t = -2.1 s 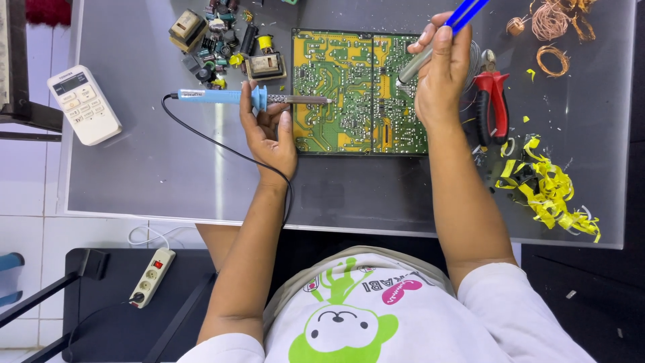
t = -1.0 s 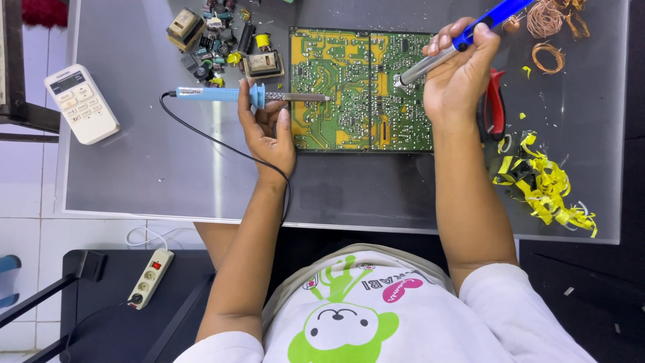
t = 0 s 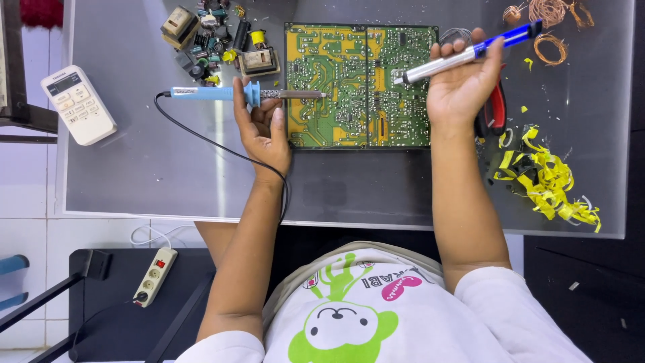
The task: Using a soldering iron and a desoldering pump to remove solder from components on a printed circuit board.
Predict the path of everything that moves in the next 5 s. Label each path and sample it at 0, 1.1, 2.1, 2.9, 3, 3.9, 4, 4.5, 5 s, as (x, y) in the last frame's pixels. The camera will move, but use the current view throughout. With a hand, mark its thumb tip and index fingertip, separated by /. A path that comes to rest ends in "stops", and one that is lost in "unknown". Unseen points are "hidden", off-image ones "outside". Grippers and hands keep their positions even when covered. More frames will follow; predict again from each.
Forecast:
light blue soldering iron: (246, 94) (246, 94) (277, 90) (273, 90) stops
blue and silver desoldering pump: (468, 54) (451, 34) (475, 61) (434, 40) (433, 41) (431, 38) (434, 41) (470, 62) (446, 45)
left hand: (277, 109)/(237, 84) (278, 113)/(236, 84) (319, 118)/(272, 80) (316, 116)/(265, 81) stops
right hand: (501, 42)/(476, 36) (471, 21)/(443, 24) (513, 55)/(479, 41) (444, 37)/(426, 20) (468, 39)/(420, 32) (446, 30)/(415, 33) (435, 42)/(417, 33) (501, 49)/(476, 46) (497, 23)/(438, 44)

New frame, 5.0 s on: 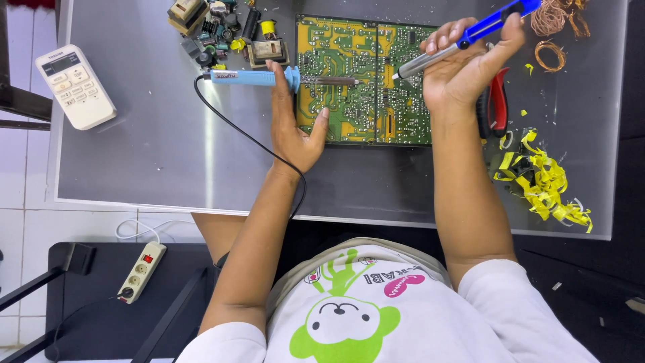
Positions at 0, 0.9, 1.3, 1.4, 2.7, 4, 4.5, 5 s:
blue and silver desoldering pump: (464, 41) (422, 27) (455, 38) (460, 47) (436, 27) (490, 46) (454, 30) (419, 22)
right hand: (516, 22)/(455, 40) (438, 20)/(416, 10) (467, 29)/(455, 18) (475, 38)/(463, 26) (458, 9)/(431, 22) (564, 30)/(487, 43) (475, 15)/(449, 24) (438, 6)/(424, 2)

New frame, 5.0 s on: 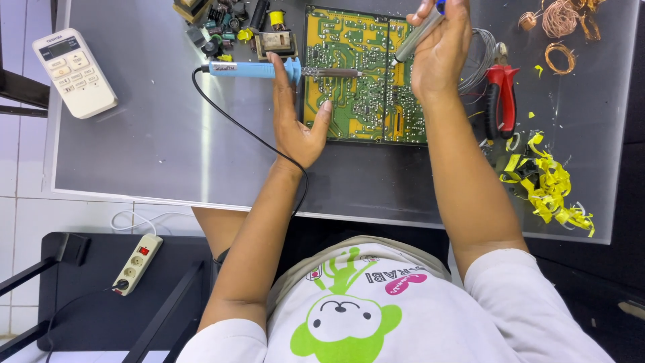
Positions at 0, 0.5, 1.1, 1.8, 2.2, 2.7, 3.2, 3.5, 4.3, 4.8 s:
blue and silver desoldering pump: (433, 16) (467, 27) (506, 51) (444, 33) (430, 29) (416, 33) (492, 48) (469, 37) (422, 26) (427, 34)
right hand: (454, 1)/outside (486, 18)/(474, 4) (581, 32)/(505, 46) (469, 14)/(442, 21) (454, 13)/(427, 19) (423, 17)/(410, 6) (579, 40)/(491, 44) (513, 14)/(470, 28) (446, 8)/(419, 11) (441, 19)/(432, 6)

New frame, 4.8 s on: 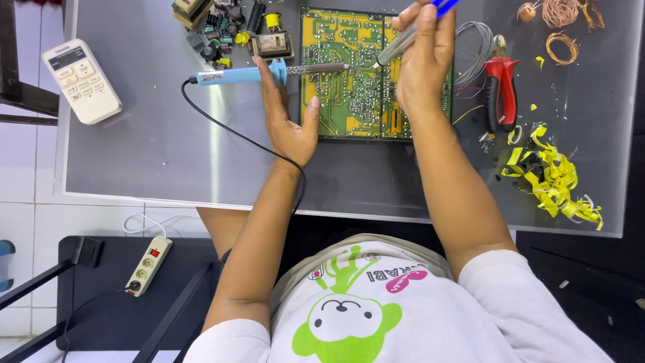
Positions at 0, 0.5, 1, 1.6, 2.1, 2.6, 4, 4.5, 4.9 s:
blue and silver desoldering pump: (417, 26) (473, 37) (420, 26) (384, 20) (415, 27) (473, 36) (381, 20) (426, 30) (454, 30)
right hand: (430, 11)/outside (555, 20)/(474, 32) (438, 11)/(416, 18) (400, 3)/(385, 7) (433, 8)/(420, 0) (557, 14)/(472, 32) (394, 1)/(382, 3) (447, 14)/(430, 5) (523, 15)/(451, 30)

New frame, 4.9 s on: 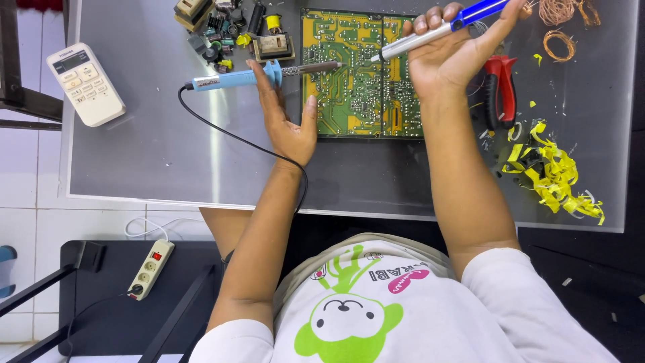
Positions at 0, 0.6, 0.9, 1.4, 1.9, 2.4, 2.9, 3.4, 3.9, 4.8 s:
blue and silver desoldering pump: (450, 26) (424, 16) (408, 16) (385, 16) (434, 36) (471, 70) (475, 65) (441, 52) (410, 29) (393, 28)
left hand: (311, 95)/(254, 67) (311, 96)/(255, 66) (311, 96)/(256, 66) (311, 96)/(256, 65) (311, 96)/(256, 66) (310, 96)/(260, 65) (308, 93)/(259, 62) (307, 94)/(258, 65) (300, 93)/(252, 66) (294, 94)/(250, 67)
right hand: (518, 10)/(448, 26) outside/(424, 10) outside/(412, 5) outside/(388, 1) (452, 20)/(438, 15) (553, 52)/(477, 67) (504, 49)/(475, 56) (470, 36)/(437, 43) (435, 11)/(401, 18) (390, 17)/(380, 12)

